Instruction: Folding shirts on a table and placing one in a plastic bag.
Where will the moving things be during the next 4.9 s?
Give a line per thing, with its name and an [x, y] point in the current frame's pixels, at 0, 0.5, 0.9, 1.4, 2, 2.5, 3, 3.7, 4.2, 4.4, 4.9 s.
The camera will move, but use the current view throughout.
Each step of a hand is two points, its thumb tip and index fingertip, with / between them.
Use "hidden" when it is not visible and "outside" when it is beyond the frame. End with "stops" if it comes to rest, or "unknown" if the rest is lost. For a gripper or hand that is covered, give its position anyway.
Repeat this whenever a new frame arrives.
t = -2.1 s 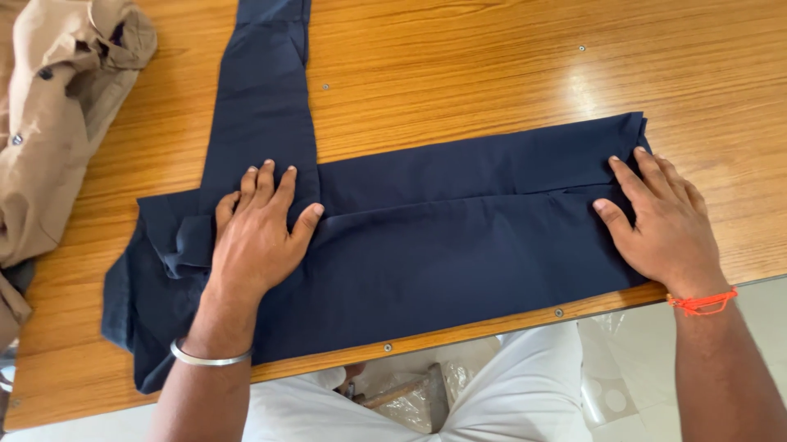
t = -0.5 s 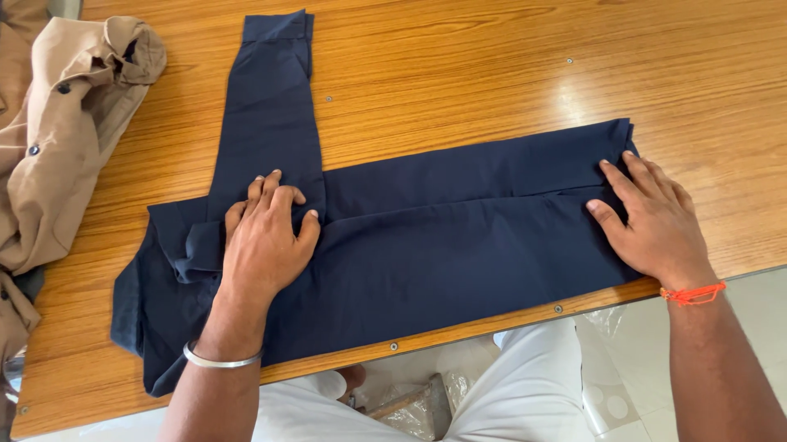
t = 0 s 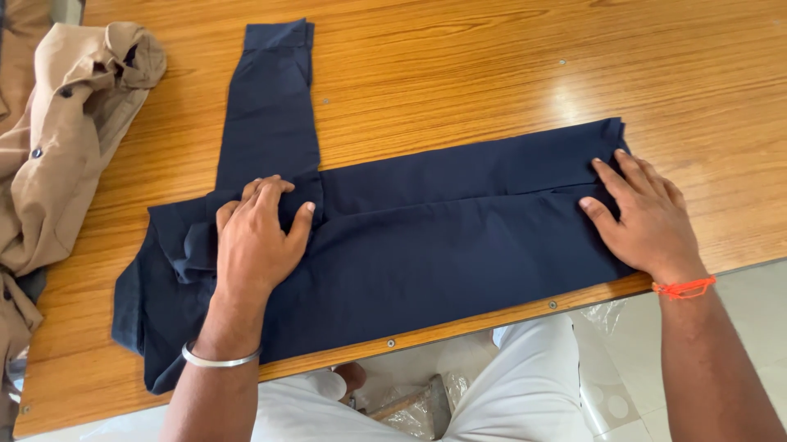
navy blue shirt: [375, 246] [367, 247] [367, 247] [384, 240] [378, 233] [395, 234] [391, 237] [439, 210] [424, 234] [401, 233] [371, 222]
left hand: [307, 209]/[286, 187] [314, 180]/[271, 142] [326, 110]/[296, 87] [425, 79]/[446, 30] [309, 202]/[286, 160] [311, 196]/[279, 146] [328, 212]/[307, 176] [311, 193]/[309, 159] [289, 201]/[284, 165] [274, 203]/[284, 166] [261, 184]/[258, 144]
right hand: [584, 203]/[598, 163] [583, 207]/[595, 164] [578, 204]/[590, 163] [579, 206]/[592, 164] [614, 203]/[609, 163] [675, 133]/[675, 127] [552, 183]/[552, 143] [614, 186]/[620, 150] [596, 264]/[609, 219] [589, 304]/[593, 263] [366, 234]/[349, 187]

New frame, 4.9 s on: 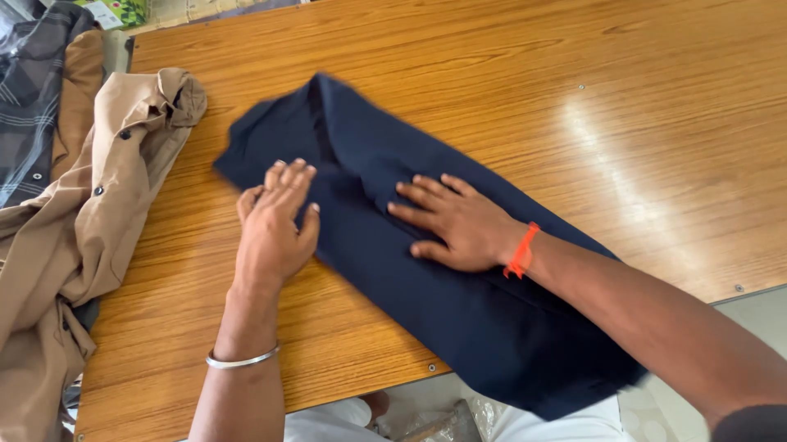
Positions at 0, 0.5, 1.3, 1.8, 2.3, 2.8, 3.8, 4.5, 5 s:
navy blue shirt: [412, 239] [401, 217] [425, 230] [421, 225] [420, 217] [438, 279] [435, 255] [452, 269] [414, 206]
left hand: [311, 207]/[307, 168] [303, 198]/[285, 166] outside/[420, 370] [365, 418]/[381, 375] [375, 432]/[378, 415] outside [366, 281]/[328, 229] [388, 295]/[358, 237] [350, 212]/[313, 175]
right hand: [412, 252]/[392, 207] [355, 165]/[367, 124] [561, 387]/[562, 360] [568, 371]/[539, 346] [558, 382]/[534, 357] outside [533, 338]/[566, 233] [541, 361]/[570, 278] [494, 240]/[522, 176]

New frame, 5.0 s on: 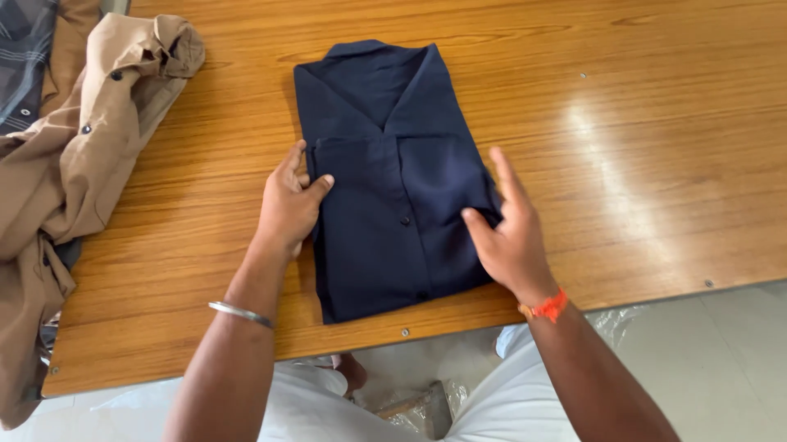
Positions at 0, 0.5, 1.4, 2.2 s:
navy blue shirt: [393, 178] [401, 187] [403, 195] [405, 182]
left hand: [330, 179]/[298, 141] [336, 205]/[299, 152] [417, 277]/[389, 223] [430, 285]/[398, 230]
right hand: [465, 215]/[496, 153] [500, 276]/[533, 217] [424, 268]/[440, 217] [435, 274]/[450, 221]

